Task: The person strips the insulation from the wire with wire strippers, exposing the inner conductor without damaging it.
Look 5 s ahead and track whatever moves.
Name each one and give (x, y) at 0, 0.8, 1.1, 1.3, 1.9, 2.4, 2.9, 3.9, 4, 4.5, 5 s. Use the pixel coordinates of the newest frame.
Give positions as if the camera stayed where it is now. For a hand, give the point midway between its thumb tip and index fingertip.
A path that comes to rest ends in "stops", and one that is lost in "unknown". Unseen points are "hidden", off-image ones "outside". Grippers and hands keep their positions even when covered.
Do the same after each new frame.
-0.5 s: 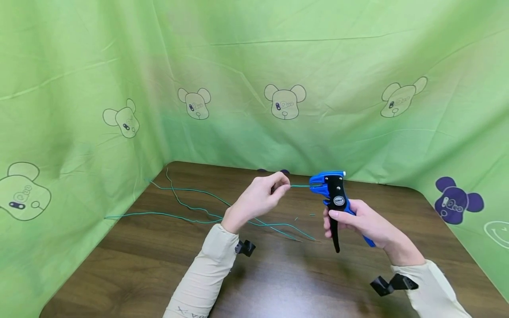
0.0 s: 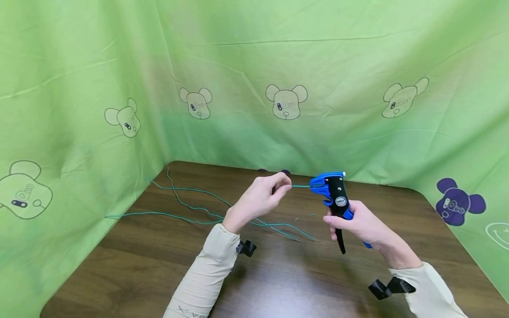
blue and black wire stripper: (340, 201) (341, 199) (342, 199) (342, 198) (341, 198) (362, 190) (350, 197) (351, 208) (352, 208) (354, 216) (354, 219)
green insulated wire: (212, 223) (212, 227) (211, 225) (212, 226) (211, 225) (206, 219) (214, 216) (221, 228) stops
left hand: (303, 189) (304, 189) (303, 189) (302, 188) (301, 187) (287, 180) (299, 193) (318, 225) (318, 227) (321, 242) (322, 249)
right hand: (341, 219) (343, 220) (344, 218) (344, 218) (342, 216) (357, 206) (351, 207) (362, 213) (364, 213) (367, 219) (368, 221)

